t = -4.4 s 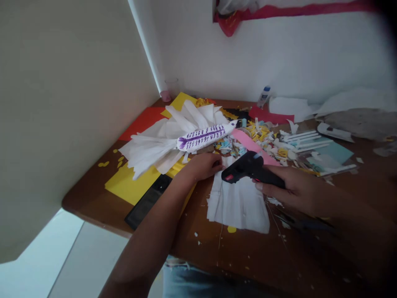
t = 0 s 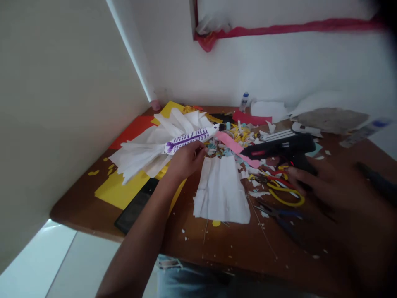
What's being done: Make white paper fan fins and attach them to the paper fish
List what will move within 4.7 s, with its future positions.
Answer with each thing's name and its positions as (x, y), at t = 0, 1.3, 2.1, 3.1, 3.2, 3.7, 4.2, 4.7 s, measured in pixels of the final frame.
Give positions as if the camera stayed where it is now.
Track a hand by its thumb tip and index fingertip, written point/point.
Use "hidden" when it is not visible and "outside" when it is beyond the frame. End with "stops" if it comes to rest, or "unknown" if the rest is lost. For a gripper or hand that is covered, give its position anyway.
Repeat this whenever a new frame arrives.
black hot glue gun: hidden (296, 145) (294, 147) (303, 142) (305, 141) (318, 135) (341, 128) (344, 129)
white pleated paper sheet: (221, 190) (221, 190) (221, 190) (221, 190) (221, 190) (232, 196) (246, 194) (248, 197)
thin metal wire: (261, 226) (249, 229) (229, 209) (237, 226) (238, 228) (237, 221) (248, 224) (251, 226)
left hand: (208, 152)/(207, 155) (256, 292)/(260, 287) (239, 253)/(238, 249) (257, 218)/(252, 208) (254, 191)/(249, 184) (247, 167)/(243, 168) (277, 152)/(268, 155) (253, 179)/(254, 175)

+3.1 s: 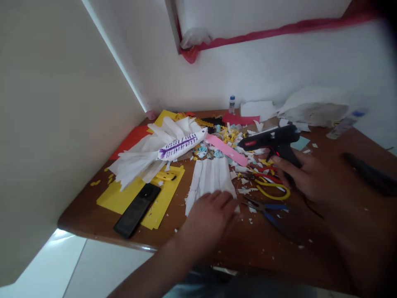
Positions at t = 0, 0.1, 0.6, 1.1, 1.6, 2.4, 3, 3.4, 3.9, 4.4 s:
black hot glue gun: (275, 139) (277, 138) (287, 132) (306, 124) (307, 125) (250, 167) (251, 166) (249, 168) (246, 169) (246, 169)
white pleated paper sheet: (212, 179) (212, 179) (220, 195) (228, 192) (231, 194) (215, 187) stops
thin metal wire: (222, 223) (222, 225) (224, 218) (227, 219) (228, 220) (222, 207) stops
left hand: (240, 214)/(237, 205) (238, 189)/(235, 182) (234, 167)/(231, 168) (255, 150)/(249, 154) (235, 178)/(238, 173) (236, 245)/(236, 234) (233, 249)/(234, 242) (232, 248)/(234, 243) (231, 249)/(234, 243) (182, 232)/(189, 224)
right hand: (274, 158)/(284, 170) (275, 155)/(284, 169) (282, 150)/(278, 156) (294, 142)/(289, 146) (294, 144)/(287, 148) (255, 185)/(255, 186) (257, 187)/(255, 185) (255, 186)/(254, 184) (251, 184)/(250, 183) (251, 185)/(249, 182)

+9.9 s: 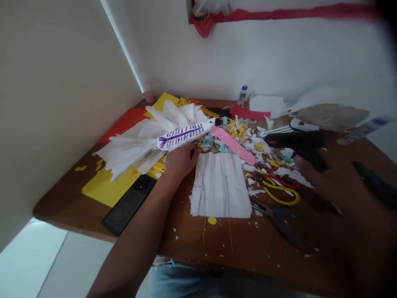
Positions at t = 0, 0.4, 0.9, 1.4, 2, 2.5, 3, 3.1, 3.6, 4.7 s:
left hand: (198, 150)/(194, 154) (198, 152)/(194, 155) (197, 154)/(193, 158) (190, 162)/(186, 172) (200, 173)/(191, 187) (205, 176)/(193, 189) (203, 182)/(196, 191) (202, 184)/(198, 189) (202, 186)/(201, 186) (224, 203)/(218, 198)

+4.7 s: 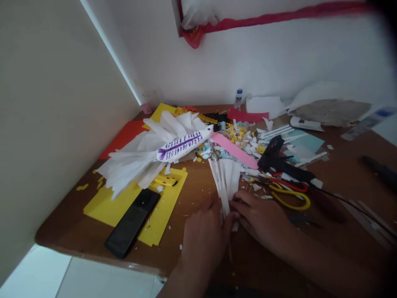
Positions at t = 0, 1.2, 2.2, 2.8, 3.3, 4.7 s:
white pleated paper sheet: (226, 186) (224, 165) (264, 157) (266, 156) (267, 158) (260, 171)
left hand: (231, 214)/(224, 208) (222, 200)/(225, 190) (249, 172)/(260, 176) (249, 178)/(249, 193) (250, 184)/(250, 199) (258, 191)/(259, 204)
right hand: (239, 212)/(232, 209) (239, 205)/(228, 192) (252, 183)/(247, 181) (253, 181)/(249, 189) (252, 184)/(249, 193) (255, 179)/(250, 183)

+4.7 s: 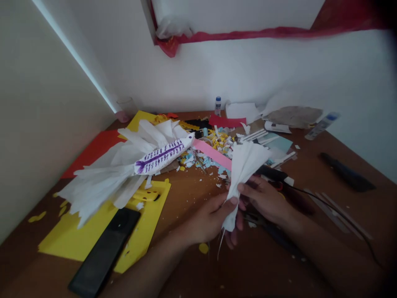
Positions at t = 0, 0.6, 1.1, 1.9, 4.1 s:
white pleated paper sheet: (241, 177) (237, 189) (235, 196) (225, 208) (207, 193)
left hand: (239, 198)/(242, 210) (243, 203)/(246, 207) (245, 207)/(246, 208) (241, 214)/(239, 212) (217, 176)/(214, 186)
right hand: (237, 187)/(233, 190) (236, 185)/(234, 192) (234, 187)/(238, 197) (237, 181)/(237, 187) unknown

